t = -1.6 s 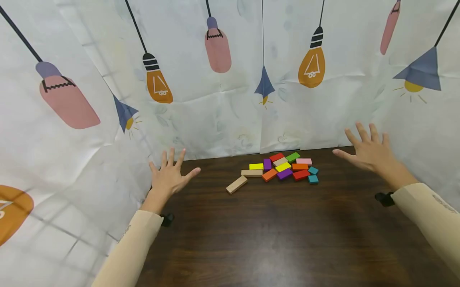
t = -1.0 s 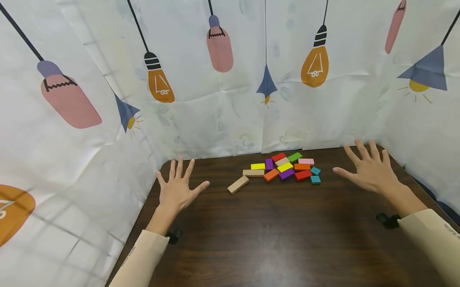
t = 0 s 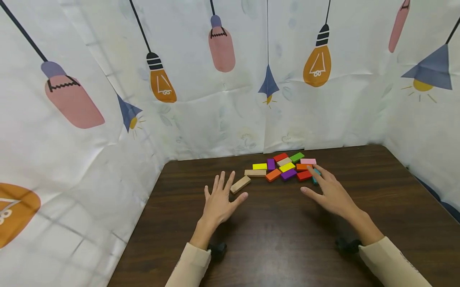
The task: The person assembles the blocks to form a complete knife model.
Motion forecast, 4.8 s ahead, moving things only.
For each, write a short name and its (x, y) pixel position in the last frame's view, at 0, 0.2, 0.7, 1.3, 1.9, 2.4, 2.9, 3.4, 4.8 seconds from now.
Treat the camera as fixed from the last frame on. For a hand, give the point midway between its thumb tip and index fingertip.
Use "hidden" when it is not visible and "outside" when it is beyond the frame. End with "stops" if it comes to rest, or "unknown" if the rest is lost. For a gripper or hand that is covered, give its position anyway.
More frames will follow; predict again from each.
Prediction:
right hand: (300, 179) (294, 178) (277, 175) (261, 166) (259, 164) (258, 168) (257, 170) stops

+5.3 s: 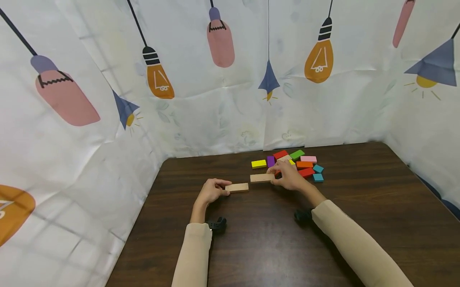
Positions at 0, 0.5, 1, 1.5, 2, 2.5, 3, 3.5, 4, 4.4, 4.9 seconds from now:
plain wooden block: (262, 178) (263, 188) (261, 189) (260, 188) (260, 188) (259, 187) (258, 187) (258, 188) (255, 187) stops
right hand: (262, 180) (263, 190) (261, 191) (261, 189) stops

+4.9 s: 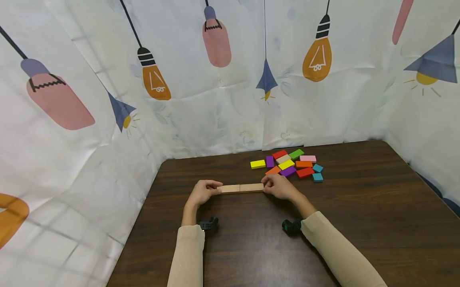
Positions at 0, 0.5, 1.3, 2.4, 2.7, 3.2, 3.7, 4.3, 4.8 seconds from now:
right hand: (257, 189) (257, 189) (257, 190) (259, 185) (271, 173) (297, 164) (305, 168) (306, 170) (302, 174)

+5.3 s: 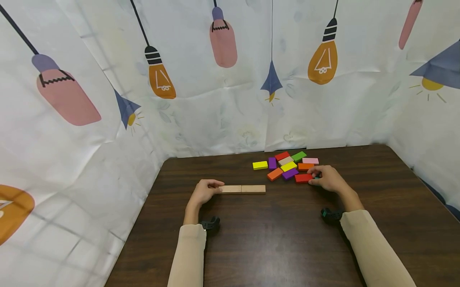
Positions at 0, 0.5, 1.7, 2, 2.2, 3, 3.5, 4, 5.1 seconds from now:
red block: (304, 178) (303, 176) (288, 183) (286, 187) (285, 189) (281, 188) (276, 189) stops
right hand: (303, 179) (303, 179) (288, 186) (286, 189) (285, 191) (280, 189) (276, 190) stops

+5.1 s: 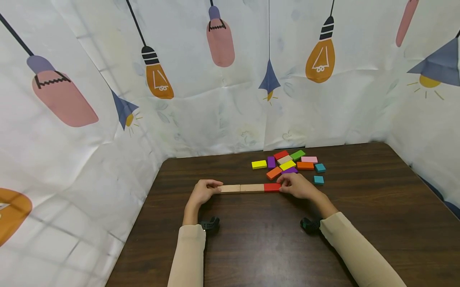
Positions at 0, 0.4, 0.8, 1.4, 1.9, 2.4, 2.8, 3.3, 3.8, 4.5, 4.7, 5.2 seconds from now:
purple block: (290, 171) (290, 171) (290, 171) (290, 171) (289, 172) (288, 175) (288, 176) (291, 175) (297, 184) (297, 188) stops
right hand: (273, 189) (273, 190) (273, 189) (288, 173) (289, 170) (288, 175) (288, 177) (292, 178) (299, 187) (298, 191) stops

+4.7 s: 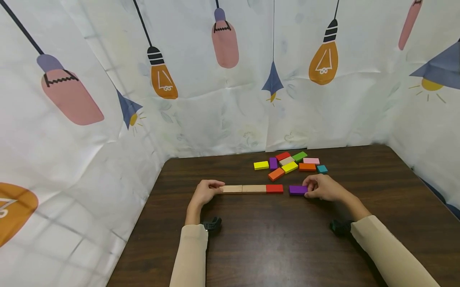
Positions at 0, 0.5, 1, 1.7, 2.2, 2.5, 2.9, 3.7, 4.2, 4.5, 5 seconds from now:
right hand: (299, 193) (299, 192) (297, 192) (294, 191) (292, 191) (292, 189) (292, 189) (291, 189) (295, 182) (304, 170) (310, 165)

